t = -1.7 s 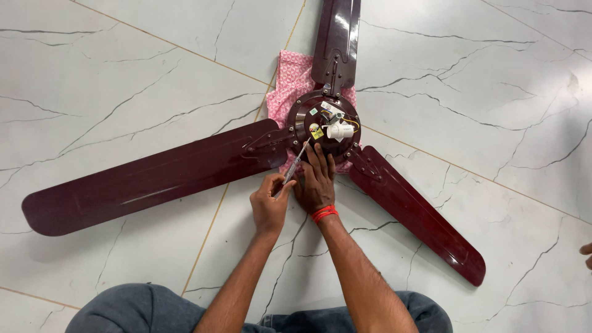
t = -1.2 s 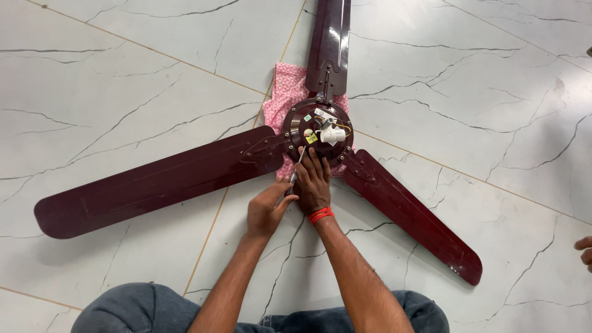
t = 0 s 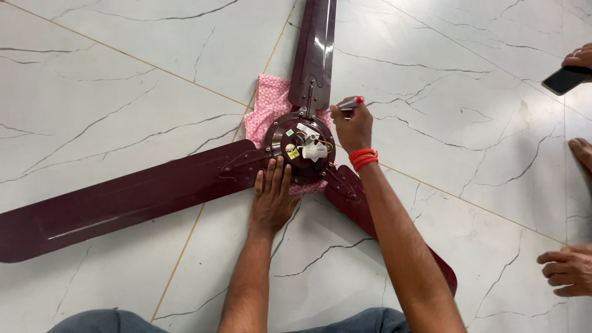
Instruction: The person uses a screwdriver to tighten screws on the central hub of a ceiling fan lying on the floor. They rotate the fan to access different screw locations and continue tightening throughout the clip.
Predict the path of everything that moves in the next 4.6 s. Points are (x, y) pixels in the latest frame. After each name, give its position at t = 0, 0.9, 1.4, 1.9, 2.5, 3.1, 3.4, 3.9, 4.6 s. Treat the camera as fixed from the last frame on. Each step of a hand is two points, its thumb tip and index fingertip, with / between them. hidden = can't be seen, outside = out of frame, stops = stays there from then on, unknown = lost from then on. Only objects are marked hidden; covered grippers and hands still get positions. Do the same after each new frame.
clear screwdriver with red cap: (346, 105) (331, 103) (326, 104) (325, 107) (328, 108) (324, 110) hidden hidden hidden

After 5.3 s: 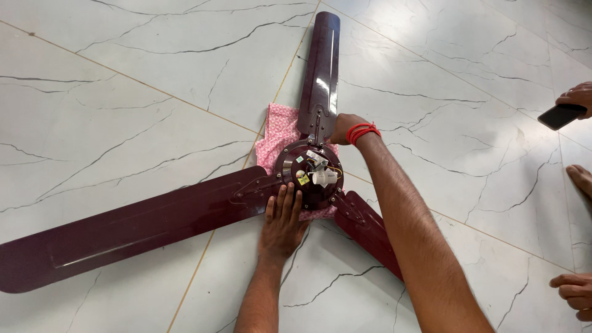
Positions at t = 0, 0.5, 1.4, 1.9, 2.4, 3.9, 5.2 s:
right hand: (330, 143)/(344, 139) (335, 141)/(338, 144) (331, 139)/(339, 141) (328, 140)/(337, 137) (319, 146)/(324, 150) (328, 131)/(339, 121) (330, 129)/(329, 126)

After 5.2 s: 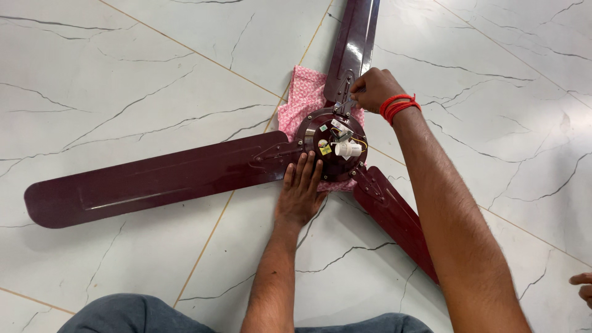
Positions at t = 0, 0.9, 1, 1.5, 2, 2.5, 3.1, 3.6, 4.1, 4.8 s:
clear screwdriver with red cap: (352, 97) (352, 98) (350, 109) (347, 106) (346, 111) hidden hidden (353, 107) (349, 109) hidden
right hand: (354, 97)/(353, 95) (349, 96)/(366, 103) (352, 103)/(369, 109) (350, 105)/(361, 111) (350, 109)/(361, 112) (350, 109)/(362, 110) (345, 104)/(351, 106) (357, 112)/(368, 112) (360, 112)/(367, 107) (355, 97)/(361, 102)

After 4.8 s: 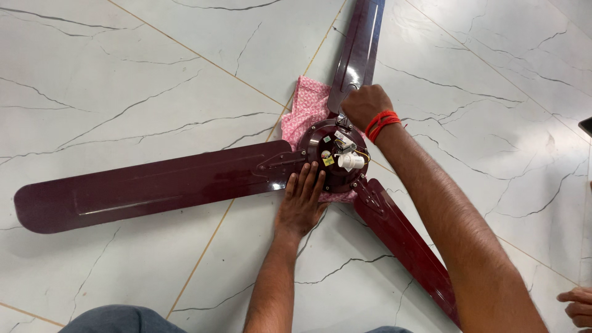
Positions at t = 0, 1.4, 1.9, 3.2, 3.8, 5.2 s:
clear screwdriver with red cap: hidden hidden (397, 133) (381, 195) (379, 198) (379, 191)
right hand: (355, 108)/(362, 113) (350, 111)/(356, 118) (386, 133)/(396, 130) (376, 197)/(385, 191) (371, 194)/(386, 187) (375, 190)/(391, 183)

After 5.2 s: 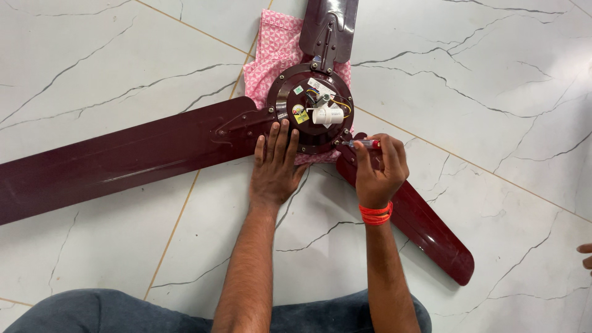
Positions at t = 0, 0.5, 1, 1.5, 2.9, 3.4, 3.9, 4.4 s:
clear screwdriver with red cap: (362, 143) (360, 145) (359, 140) (364, 140) (366, 145) (366, 138) (381, 134) (376, 136)
right hand: (357, 142)/(376, 132) (350, 142)/(360, 139) (354, 142)/(362, 133) (356, 138)/(365, 132) (353, 140)/(367, 133) (360, 141)/(369, 129) (375, 134)/(380, 132) (370, 134)/(376, 133)

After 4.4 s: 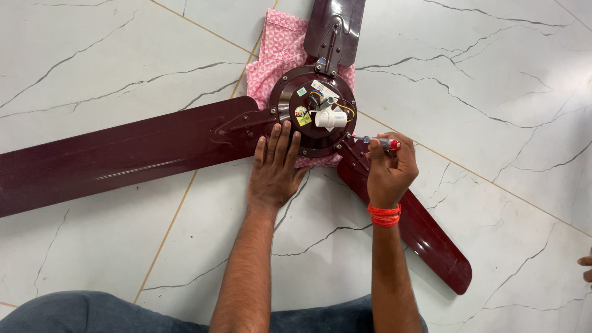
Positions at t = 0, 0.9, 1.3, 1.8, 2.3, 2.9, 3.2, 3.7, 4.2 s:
clear screwdriver with red cap: (378, 142) (380, 139) (381, 139) (382, 130) (384, 134) (383, 133) (381, 136) (381, 132) (385, 131)
right hand: (373, 140)/(379, 139) (374, 139)/(386, 130) (374, 135)/(390, 123) (374, 131)/(389, 120) (376, 128)/(389, 125) (376, 131)/(399, 114) (369, 129)/(394, 120) (373, 133)/(395, 116) (376, 133)/(401, 114)

